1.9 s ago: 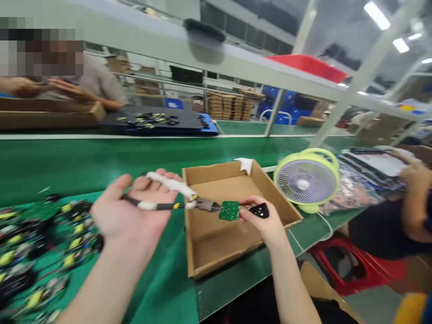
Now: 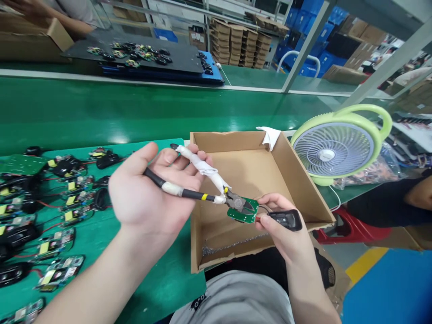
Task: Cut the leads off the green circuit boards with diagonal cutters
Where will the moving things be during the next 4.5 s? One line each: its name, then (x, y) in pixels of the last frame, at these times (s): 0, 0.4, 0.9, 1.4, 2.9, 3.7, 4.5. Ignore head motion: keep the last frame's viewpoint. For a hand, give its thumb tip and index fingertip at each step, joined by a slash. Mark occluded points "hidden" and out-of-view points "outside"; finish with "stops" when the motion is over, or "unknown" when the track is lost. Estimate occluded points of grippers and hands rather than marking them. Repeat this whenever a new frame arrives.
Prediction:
green circuit board with wired black plug: (244, 212) (246, 206) (252, 203) (252, 196) (249, 197) (254, 199) (256, 200)
left hand: (153, 145)/(156, 162) (147, 142)/(151, 157) (166, 151)/(169, 161) (165, 152)/(169, 159) (165, 142)/(171, 170) (169, 145)/(169, 171) (162, 142)/(164, 170)
right hand: (260, 214)/(260, 203) (259, 209)/(259, 200) (263, 209)/(263, 200) (262, 206)/(263, 197) (259, 210)/(262, 203) (264, 218)/(264, 210) (264, 218)/(267, 219)

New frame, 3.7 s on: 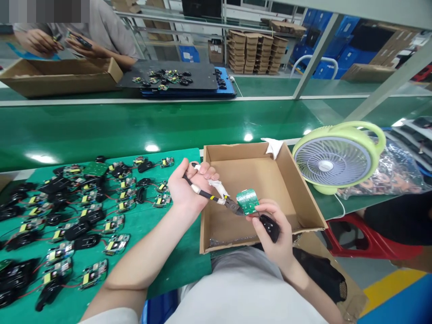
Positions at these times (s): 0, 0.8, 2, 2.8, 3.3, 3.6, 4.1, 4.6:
green circuit board with wired black plug: (248, 202) (250, 203) (259, 203) (253, 205) stops
left hand: (188, 159)/(187, 179) (183, 158)/(184, 178) (180, 164)/(181, 181) (174, 159)/(178, 181) (174, 156)/(182, 178) (185, 160)/(187, 181) (173, 158)/(178, 179) (182, 160)/(184, 175)
right hand: (256, 219)/(254, 212) (256, 218)/(257, 219) (258, 221)/(260, 219) (255, 222)/(254, 223) (256, 221)/(255, 222) (255, 222)/(255, 222) (256, 221)/(256, 222) (258, 212)/(260, 213)

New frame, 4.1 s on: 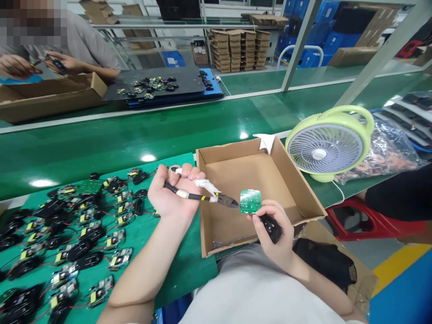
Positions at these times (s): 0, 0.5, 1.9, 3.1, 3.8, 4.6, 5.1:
green circuit board with wired black plug: (251, 202) (248, 203) (248, 205) stops
left hand: (164, 165)/(172, 186) (174, 167)/(178, 182) (171, 169)/(176, 182) (174, 165)/(180, 184) (176, 165)/(180, 184) (167, 164)/(175, 184) (176, 166)/(181, 183)
right hand: (255, 217)/(255, 218) (256, 209)/(258, 209) (253, 221)/(253, 219) (250, 223)/(249, 223) stops

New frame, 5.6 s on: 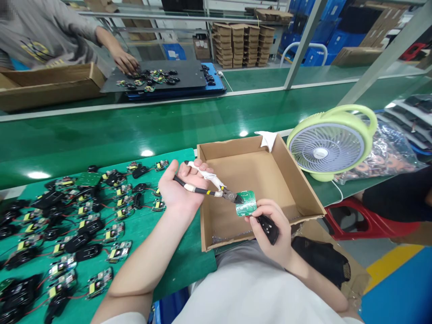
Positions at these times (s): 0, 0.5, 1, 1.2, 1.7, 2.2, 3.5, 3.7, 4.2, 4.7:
diagonal cutters with taped handles: (207, 184) (208, 185) (208, 186) (207, 188) (205, 190) (206, 184) (201, 185) (198, 185) (181, 182) (179, 185)
left hand: (177, 160)/(180, 179) (179, 161)/(182, 179) (179, 162)/(182, 180) (178, 162)/(179, 180) (172, 159)/(174, 178) (167, 157)/(178, 173) (158, 165)/(168, 180) (149, 165)/(161, 180) (131, 165)/(138, 179) (129, 165)/(137, 180)
right hand: (253, 219)/(252, 219) (253, 218)/(252, 218) (253, 219)/(252, 220) (252, 221)/(250, 222) (250, 222)/(248, 224) (251, 220)/(251, 221) (247, 231)/(248, 210) (248, 235)/(251, 206) (262, 217)/(261, 199) (261, 215)/(255, 200)

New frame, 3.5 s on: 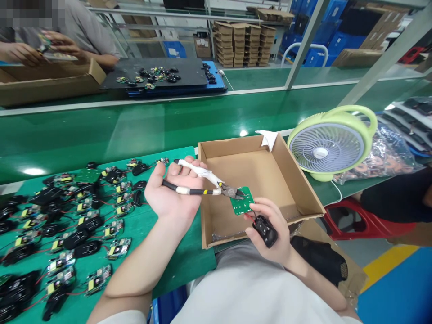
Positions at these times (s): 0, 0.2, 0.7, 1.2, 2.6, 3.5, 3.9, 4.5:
diagonal cutters with taped handles: (203, 183) (200, 182) (183, 179) (180, 182) (191, 189) (189, 188) (191, 190) (198, 191)
green circuit board with wired black plug: (243, 202) (245, 198) (247, 206) (245, 206) (228, 217) (231, 209) (230, 205) (231, 205)
left hand: (159, 162)/(170, 177) (151, 162)/(162, 177) (133, 161)/(140, 176) (131, 161)/(138, 176) (155, 158)/(155, 174) (146, 162)/(151, 180) (150, 164)/(153, 183) (166, 159)/(165, 180)
right hand: (248, 229)/(250, 207) (249, 233)/(253, 204) (263, 214)/(262, 197) (263, 212)/(257, 198) (241, 216)/(241, 207) (241, 215)/(243, 208) (235, 222)/(240, 213) (232, 222)/(234, 218)

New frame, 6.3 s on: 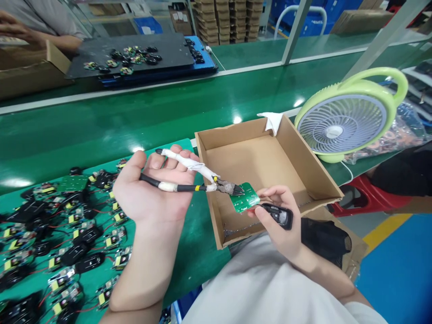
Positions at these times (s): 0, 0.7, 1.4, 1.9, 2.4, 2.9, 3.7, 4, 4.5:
diagonal cutters with taped handles: (193, 177) (203, 182) (206, 184) (207, 181) (205, 181) (204, 182) (207, 184) (205, 187) (207, 182)
left hand: (142, 152)/(149, 170) (147, 158)/(159, 180) (161, 153)/(168, 174) (165, 152)/(170, 174) (156, 153)/(165, 172) (154, 153)/(161, 172) (164, 152)/(170, 175) (164, 150)/(168, 173) (161, 149)/(172, 171)
right hand: (255, 205)/(264, 199) (251, 216)/(257, 209) (243, 221)/(252, 208) (242, 216)/(252, 184) (245, 216)/(257, 185) (244, 217)/(257, 185) (243, 216)/(255, 187) (241, 219)/(251, 191) (243, 217)/(254, 187)

